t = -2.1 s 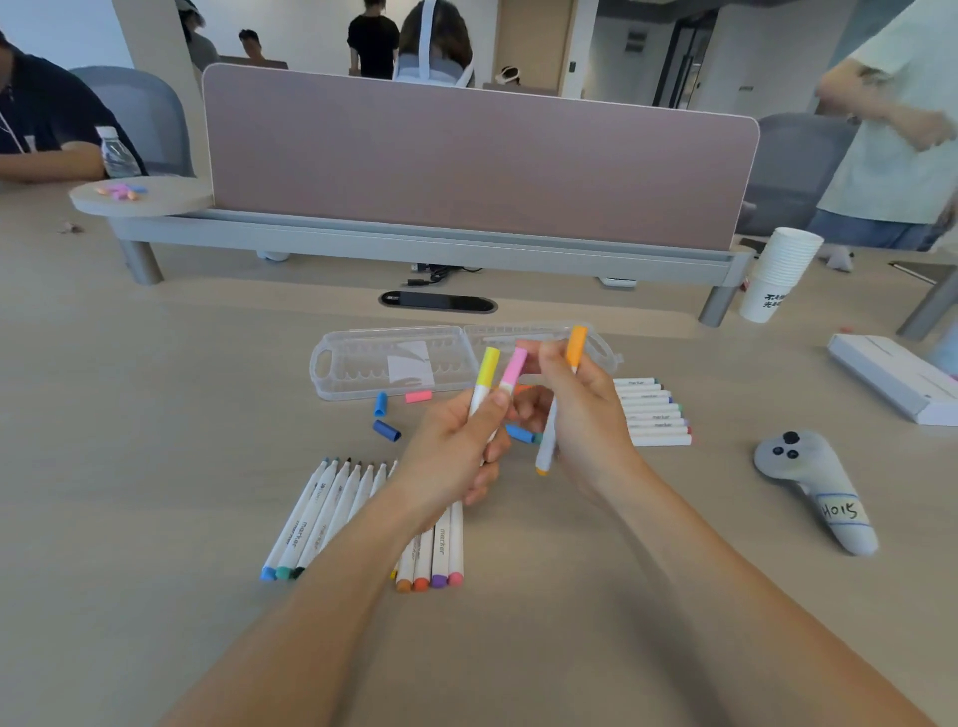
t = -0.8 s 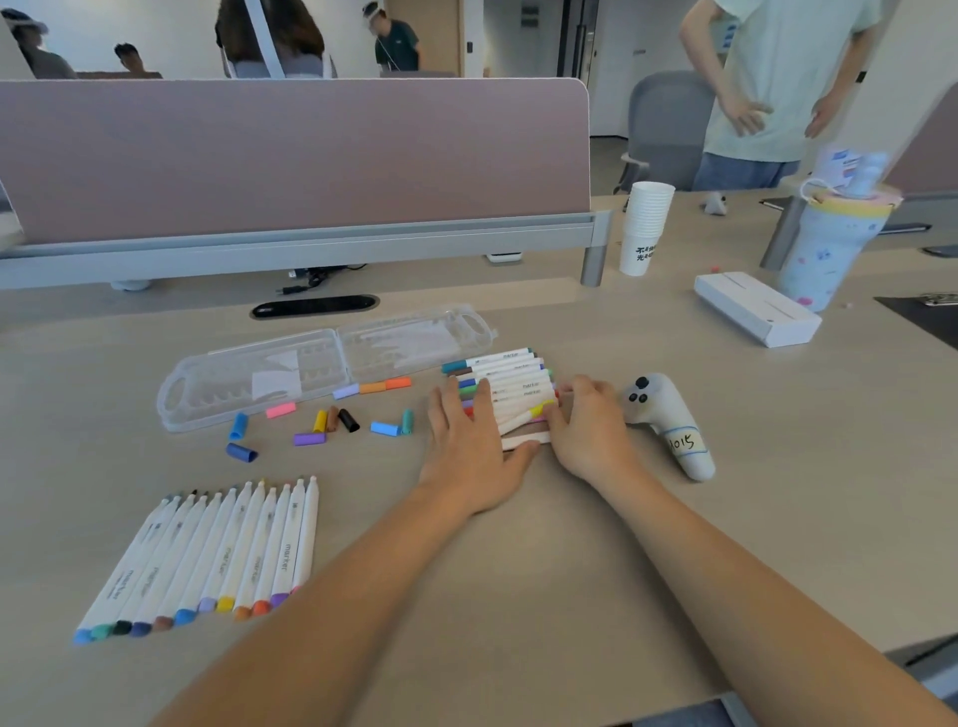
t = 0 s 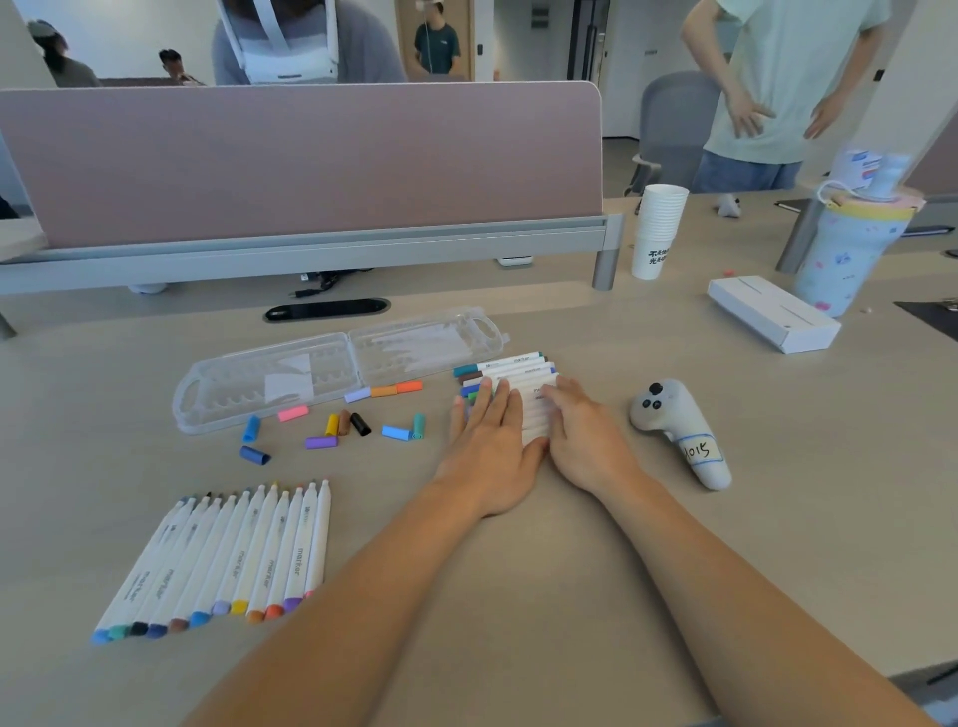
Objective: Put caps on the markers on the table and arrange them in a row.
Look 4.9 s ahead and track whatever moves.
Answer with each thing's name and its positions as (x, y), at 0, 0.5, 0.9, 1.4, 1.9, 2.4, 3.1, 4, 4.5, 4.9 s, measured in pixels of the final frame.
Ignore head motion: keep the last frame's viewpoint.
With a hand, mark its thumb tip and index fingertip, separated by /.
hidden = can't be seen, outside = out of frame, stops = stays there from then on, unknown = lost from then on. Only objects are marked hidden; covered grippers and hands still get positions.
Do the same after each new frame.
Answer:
coral pink marker: (319, 537) (319, 537) (329, 576) (230, 487) (184, 475) (307, 418) (335, 469) (325, 484) (220, 430) (300, 440)
coral pink cap: (293, 412) (293, 412) (293, 412) (289, 415) hidden hidden (394, 455) (354, 469) hidden hidden
purple marker: (302, 546) (302, 546) (302, 546) (302, 546) (302, 546) (302, 546) (302, 546) (301, 566) (240, 458) (325, 442)
purple cap: (320, 442) (320, 442) (320, 442) (320, 442) (320, 442) (320, 442) (320, 442) (320, 442) (317, 455) (397, 404)
left hand: (538, 433)/(510, 386) (334, 488)/(316, 501) (318, 491)/(328, 483) (229, 468)/(244, 471) (201, 443)/(213, 433) (308, 420)/(327, 412) (347, 464)/(361, 456) (327, 509)/(292, 514) (242, 426)/(248, 447) (325, 435)/(352, 451)
right hand: (558, 412)/(540, 400) (443, 459)/(428, 453) (410, 454)/(396, 450) (294, 402)/(290, 413) (284, 415)/(295, 407) (386, 395)/(380, 398) (367, 463)/(356, 457) (411, 419)/(403, 427) (307, 450)/(320, 444) (399, 408)/(387, 405)

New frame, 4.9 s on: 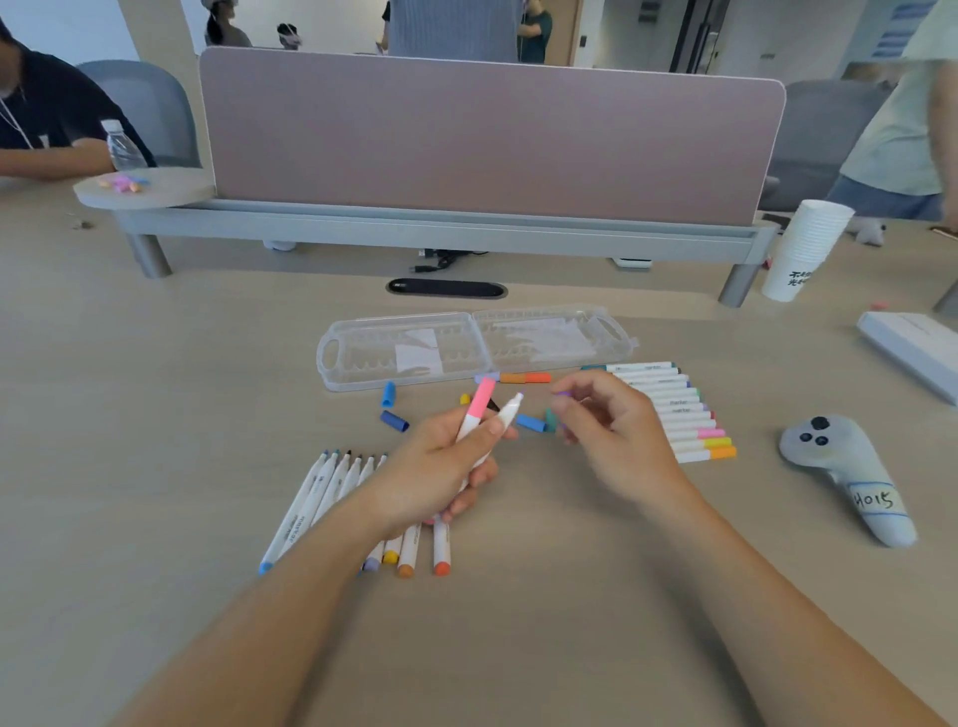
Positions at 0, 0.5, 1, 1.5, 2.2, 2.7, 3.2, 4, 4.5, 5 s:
coral pink marker: (473, 417) (485, 435) (475, 428) (450, 449) (455, 406) (475, 428) (488, 434) (650, 493) (690, 490) (697, 484)
purple marker: (500, 423) (529, 446) (514, 439) (459, 459) (459, 423) (500, 434) (514, 441) (661, 520) (694, 515) (703, 504)
purple cap: (560, 396) (568, 419) (537, 420) (475, 446) hidden hidden hidden hidden hidden hidden
red-orange marker: (442, 546) (442, 546) (442, 546) (446, 534) (466, 439) (523, 448) (541, 458) hidden hidden hidden
red-orange cap: (537, 378) (537, 378) (537, 378) (537, 378) (563, 371) (592, 402) (583, 426) hidden hidden hidden
left hand: (497, 415)/(515, 435) (520, 441)/(526, 473) (509, 434)/(489, 470) (467, 489)/(419, 476) (493, 421)/(492, 435) (526, 436)/(515, 468) (535, 458)/(523, 482) (667, 527)/(701, 550) (706, 527)/(654, 453) (704, 478)/(651, 404)
right hand: (559, 400)/(553, 395) (539, 426)/(537, 423) (519, 421)/(505, 412) (576, 387)/(570, 397) (566, 382)/(553, 378) (570, 401)/(562, 407) (555, 434)/(549, 440) (709, 492)/(688, 452) (718, 494)/(727, 493) (718, 432)/(711, 418)

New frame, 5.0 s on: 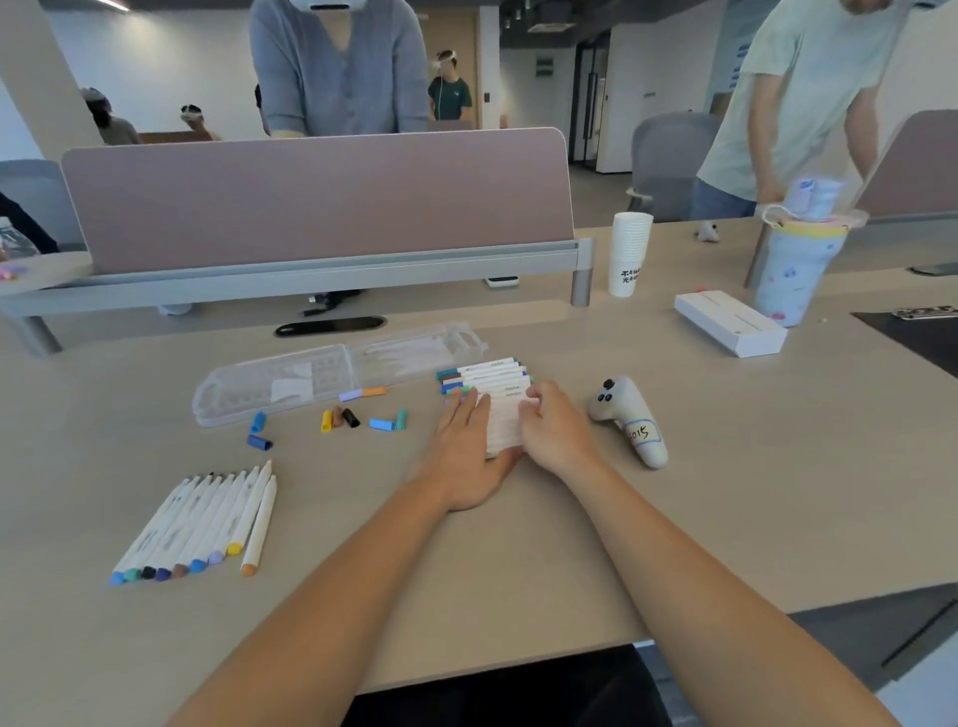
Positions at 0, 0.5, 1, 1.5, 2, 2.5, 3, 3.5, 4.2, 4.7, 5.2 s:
purple marker: (513, 463) (522, 455) (531, 447) stops
orange marker: (259, 526) (259, 526) (248, 556) (274, 477) (331, 413) (340, 423) (238, 464) (230, 385) (305, 421) (326, 426) (309, 418)
orange cap: (373, 391) (373, 391) (373, 391) (366, 389) (405, 389) (388, 418) (273, 461) hidden hidden hidden hidden
golden yellow marker: (250, 508) (250, 508) hidden hidden hidden hidden (235, 509) (236, 434) (317, 438) (331, 449) (320, 415)
golden yellow cap: (326, 420) (326, 420) (326, 420) (326, 420) (326, 420) (326, 420) (326, 420) (329, 425) (361, 408) (387, 394) (363, 408)
left hand: (518, 442)/(479, 392) (505, 441)/(482, 395) (271, 469)/(269, 470) (300, 450)/(281, 459) (343, 417)/(350, 427) (360, 424)/(371, 429) (269, 492)/(232, 494) (260, 414)/(255, 432) (340, 424)/(356, 437) (357, 441)/(370, 453) (347, 431)/(339, 457)
right hand: (529, 404)/(530, 395) (527, 414)/(520, 403) (420, 432)/(407, 426) (378, 388)/(378, 397) (401, 391)/(391, 388) (370, 419)/(363, 419) (375, 403)/(367, 399) (326, 418)/(320, 420) (393, 418)/(380, 414) (385, 376)/(379, 371) (355, 389)/(348, 391)

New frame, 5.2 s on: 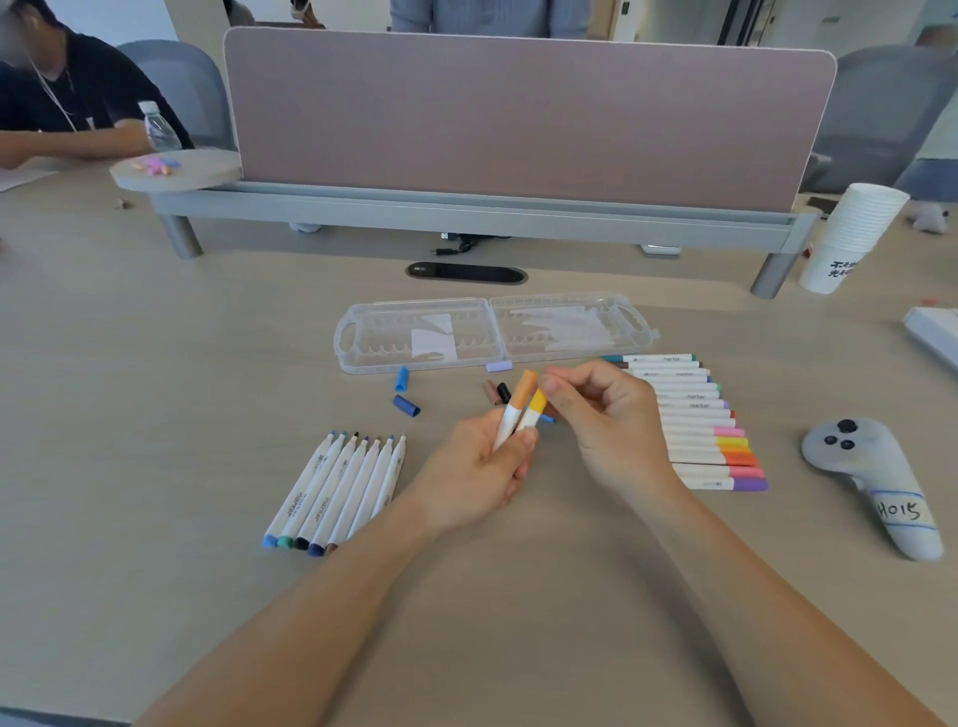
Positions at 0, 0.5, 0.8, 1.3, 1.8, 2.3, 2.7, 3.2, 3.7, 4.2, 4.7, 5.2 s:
orange marker: (509, 418) (384, 388) (407, 428) (422, 375) (441, 412) (452, 415) (455, 415) (468, 408) (568, 417) (699, 466) (725, 520) (751, 532)
golden yellow marker: (528, 420) (392, 396) (410, 436) (431, 404) (450, 412) (468, 399) (471, 399) (484, 397) (583, 420) (717, 456) (733, 501) (734, 497)
golden yellow cap: (540, 399) (410, 377) hidden hidden hidden hidden hidden hidden hidden hidden hidden hidden
lavender marker: (389, 477) (389, 477) (389, 501) (453, 429) (464, 421) (479, 399) (486, 392) (501, 393) (600, 413) (736, 454) (733, 506) (734, 505)
lavender cap: (498, 366) (498, 366) (498, 366) (498, 366) (514, 373) (518, 333) (498, 363) (512, 370) (588, 346) hidden hidden hidden
left hand: (529, 429)/(521, 461) (398, 420)/(376, 424) (409, 464)/(374, 448) (451, 394)/(464, 411) (471, 392)/(492, 396) (489, 395)/(511, 403) (492, 398)/(514, 408) (506, 398)/(522, 415) (601, 378)/(624, 392) (745, 434)/(762, 449) (663, 495)/(655, 476) (720, 527)/(688, 432)
right hand: (547, 381)/(538, 382) (554, 397)/(538, 397) (574, 392)/(559, 394) (531, 370)/(522, 374) (523, 373)/(510, 372) (520, 327)/(520, 321) (504, 341)/(506, 353) (516, 347)/(515, 359) (636, 427)/(648, 450) (757, 526)/(758, 507) (771, 517)/(774, 503) (771, 492)/(738, 467)

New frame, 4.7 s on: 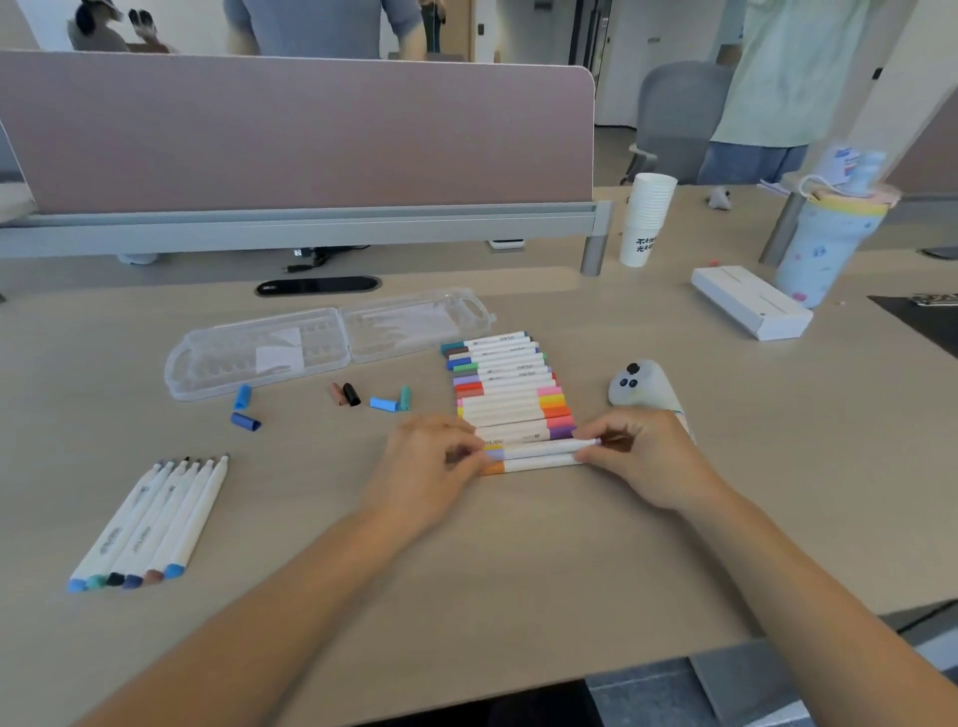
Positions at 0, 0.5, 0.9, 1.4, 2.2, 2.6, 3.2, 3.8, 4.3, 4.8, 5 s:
orange marker: (533, 463) (553, 468) (533, 470) (537, 467) stops
blue marker: (198, 516) (198, 516) (198, 516) (198, 516) (203, 480) (161, 453) (305, 384) (340, 420) (184, 436) (202, 441) (202, 378)
blue cap: (242, 397) (242, 397) (242, 397) (242, 397) (242, 397) (239, 402) (368, 378) (361, 406) (221, 423) hidden hidden
brown marker: (181, 520) (181, 520) (181, 520) (181, 520) (181, 520) (181, 520) (181, 520) (181, 520) (181, 520) (190, 507) (216, 451)
left hand: (487, 454)/(481, 440) (529, 470)/(501, 395) (507, 464)/(505, 413) (370, 443)/(371, 413) (207, 455)/(207, 475) (157, 433)/(174, 441) (305, 394)/(321, 400) (339, 420)/(352, 443) (229, 446)/(166, 468) (218, 468)/(179, 481) (219, 400)/(223, 430)
right hand: (577, 454)/(575, 442) (575, 434)/(552, 419) (578, 451)/(539, 421) (445, 429)/(428, 423) (296, 405)/(282, 404) (229, 404)/(237, 403) (374, 374)/(353, 359) (364, 393)/(358, 391) (361, 391)/(339, 374) (340, 385)/(342, 382) (325, 391)/(335, 391)

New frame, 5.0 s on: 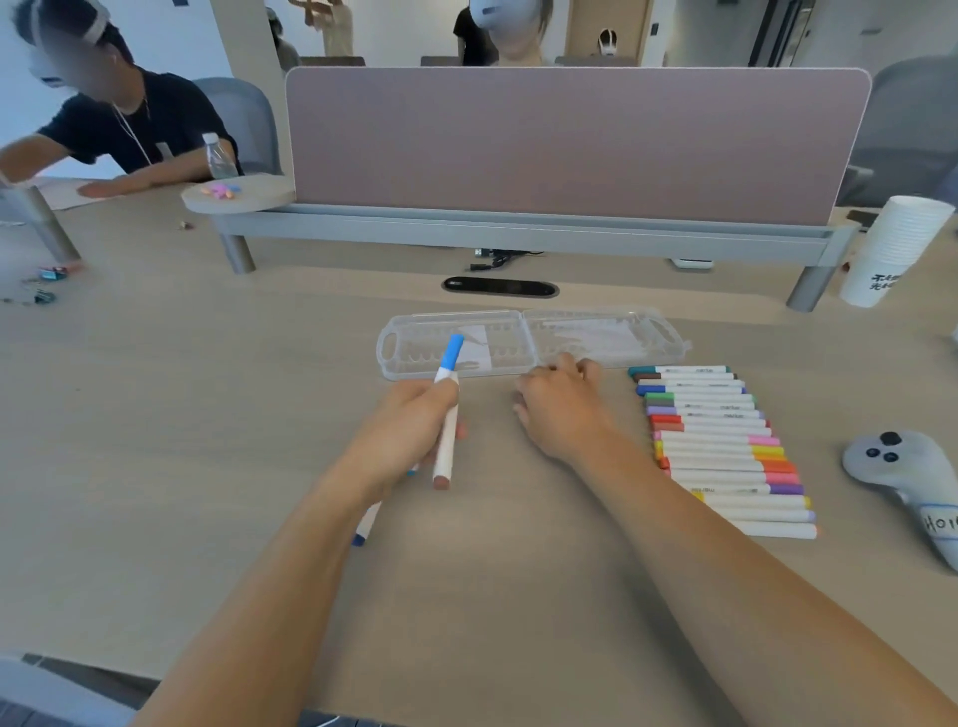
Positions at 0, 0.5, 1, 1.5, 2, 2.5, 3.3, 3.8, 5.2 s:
blue marker: (446, 370) (481, 397) (491, 411) (481, 407) (381, 428) (389, 401) (524, 417) (536, 426) (776, 546)
brown marker: (446, 441) (490, 436) (524, 421) (513, 417) (377, 450) (422, 454) (503, 461) (510, 469) (788, 565)
brown cap: (533, 395) (549, 380) (543, 405) (463, 421) (394, 435) hidden hidden hidden hidden
navy blue marker: (367, 523) (367, 523) (367, 523) (367, 523) (372, 499) (387, 476) (544, 445) (557, 451) (804, 588)
navy blue cap: (447, 413) (447, 413) (447, 413) (447, 413) (447, 413) (444, 411) (593, 395) (576, 415) hidden
left hand: (449, 392)/(451, 421) (496, 404)/(514, 416) (523, 412)/(528, 439) (512, 417)/(497, 443) (397, 475)/(358, 460) (411, 413)/(378, 452) (547, 422)/(563, 446) (555, 431)/(564, 462) (784, 578)/(762, 473)
right hand: (519, 396)/(525, 396) (547, 390)/(540, 376) (531, 393)/(540, 413) (519, 395)/(510, 406) (581, 361)/(572, 364) (452, 420)/(453, 428) (606, 390)/(606, 382) (583, 405)/(579, 400) (794, 483)/(773, 474)

